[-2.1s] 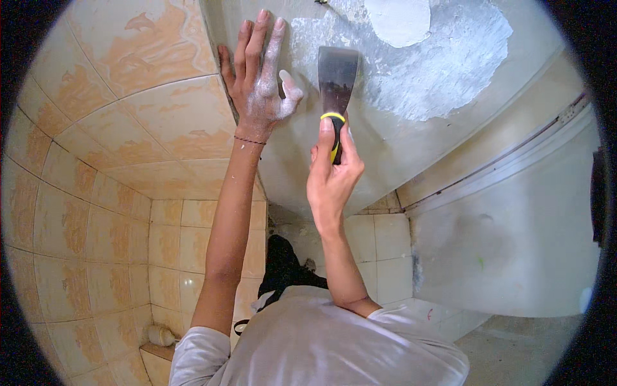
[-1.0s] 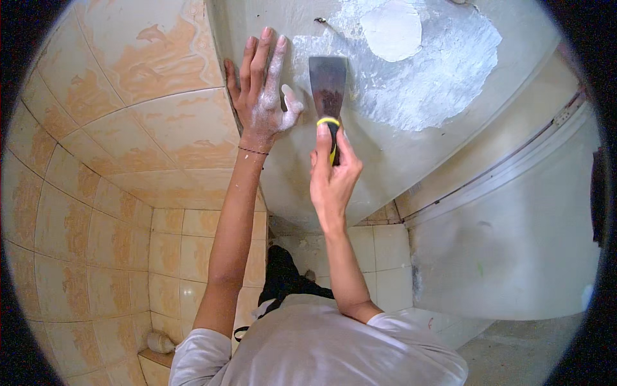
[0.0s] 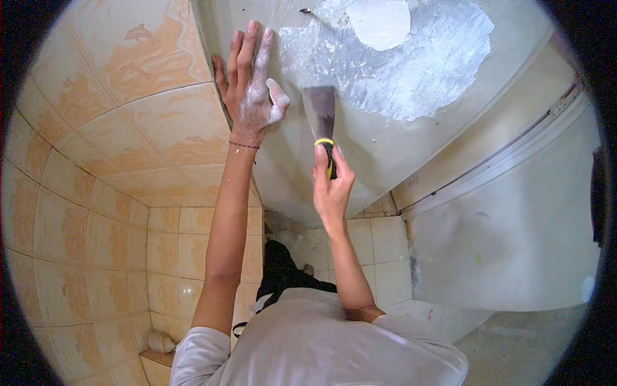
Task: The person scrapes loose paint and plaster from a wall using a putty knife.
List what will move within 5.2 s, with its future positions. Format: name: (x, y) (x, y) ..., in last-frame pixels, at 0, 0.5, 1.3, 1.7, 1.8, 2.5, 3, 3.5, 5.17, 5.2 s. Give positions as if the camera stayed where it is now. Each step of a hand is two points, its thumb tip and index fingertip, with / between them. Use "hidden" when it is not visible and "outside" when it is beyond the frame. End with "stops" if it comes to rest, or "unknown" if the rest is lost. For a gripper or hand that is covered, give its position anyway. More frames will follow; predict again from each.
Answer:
putty knife with black and yellow handle: (323, 133) (326, 152) (336, 141) (352, 132) (367, 128) (393, 99) (383, 101) (389, 114) (388, 113) (393, 116)
right hand: (320, 148)/(317, 152) (324, 164)/(322, 177) (333, 151)/(328, 169) (353, 145)/(352, 151) (371, 148)/(371, 147) (421, 73)/(415, 73) (392, 80)/(416, 79) (404, 94)/(420, 95) (418, 112)/(433, 111) (417, 113)/(434, 112)

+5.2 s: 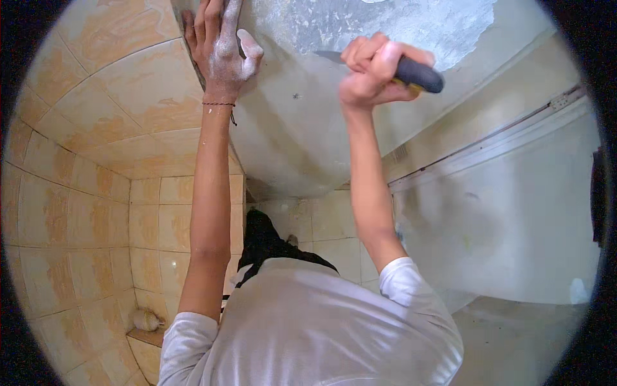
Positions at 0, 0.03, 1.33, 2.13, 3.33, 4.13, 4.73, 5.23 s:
putty knife with black and yellow handle: (372, 63) (378, 66) (384, 73) (389, 79) (381, 77) (397, 76) (394, 78) (385, 69)
left hand: (262, 28)/outside (259, 30)/outside (266, 30)/outside (259, 26)/outside (271, 37)/outside (263, 31)/outside (271, 32)/outside (266, 35)/outside
right hand: (408, 61)/(426, 65) (407, 63)/(426, 66) (384, 42)/(385, 55) (395, 60)/(396, 70) (375, 47)/(387, 61) (430, 57)/(431, 73) (429, 61)/(425, 76) (417, 49)/(421, 66)

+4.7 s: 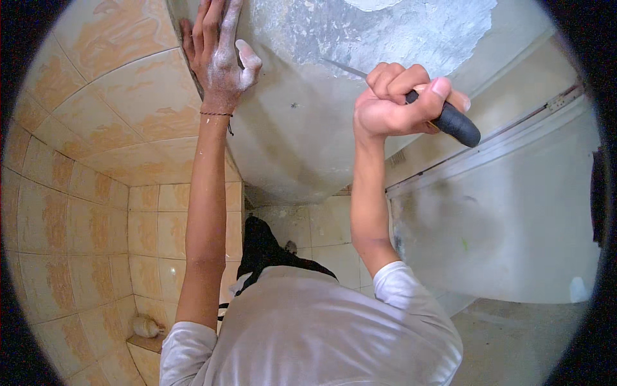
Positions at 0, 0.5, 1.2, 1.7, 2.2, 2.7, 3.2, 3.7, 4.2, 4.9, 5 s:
putty knife with black and yellow handle: (395, 87) (386, 78) (406, 90) (386, 81) (405, 80) (413, 87) (401, 78) (393, 80) (386, 79) (386, 87) (404, 87)
left hand: (269, 39)/outside (264, 42)/outside (265, 41)/outside (256, 36)/outside (262, 38)/outside unknown
right hand: (431, 70)/(427, 85) (419, 57)/(422, 74) (437, 72)/(439, 85) (406, 53)/(412, 68) (417, 52)/(425, 67) (438, 63)/(441, 79) (412, 51)/(415, 69) (407, 54)/(410, 73) (387, 51)/(386, 70) (406, 60)/(406, 78) (426, 57)/(424, 76)

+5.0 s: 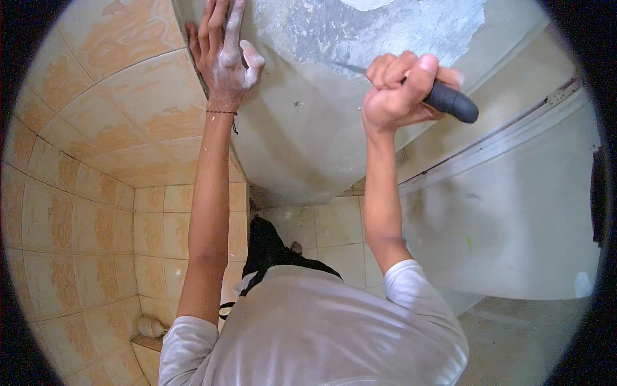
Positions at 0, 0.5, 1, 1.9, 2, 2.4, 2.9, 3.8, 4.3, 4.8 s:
putty knife with black and yellow handle: (395, 80) (359, 73) (384, 79) (399, 76) (374, 67) (384, 72) (381, 72) (383, 73) (403, 86) (382, 78)
right hand: (413, 51)/(415, 69) (378, 47)/(382, 66) (398, 50)/(402, 65) (412, 45)/(417, 62) (392, 37)/(402, 55) (407, 46)/(412, 61) (404, 49)/(413, 65) (403, 47)/(412, 68) (409, 52)/(417, 70) (405, 51)/(408, 69)

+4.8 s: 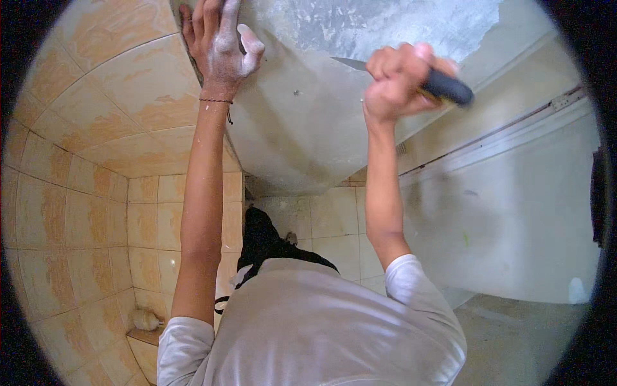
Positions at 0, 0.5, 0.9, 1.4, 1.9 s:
putty knife with black and yellow handle: (396, 72) (376, 63) (377, 77) (361, 51) (376, 58)
left hand: (262, 21)/outside (268, 26)/outside (274, 30)/outside (253, 19)/outside (247, 26)/outside
right hand: (425, 46)/(425, 65) (400, 37)/(411, 57) (389, 49)/(397, 69) (371, 12)/(384, 34) (369, 14)/(374, 35)

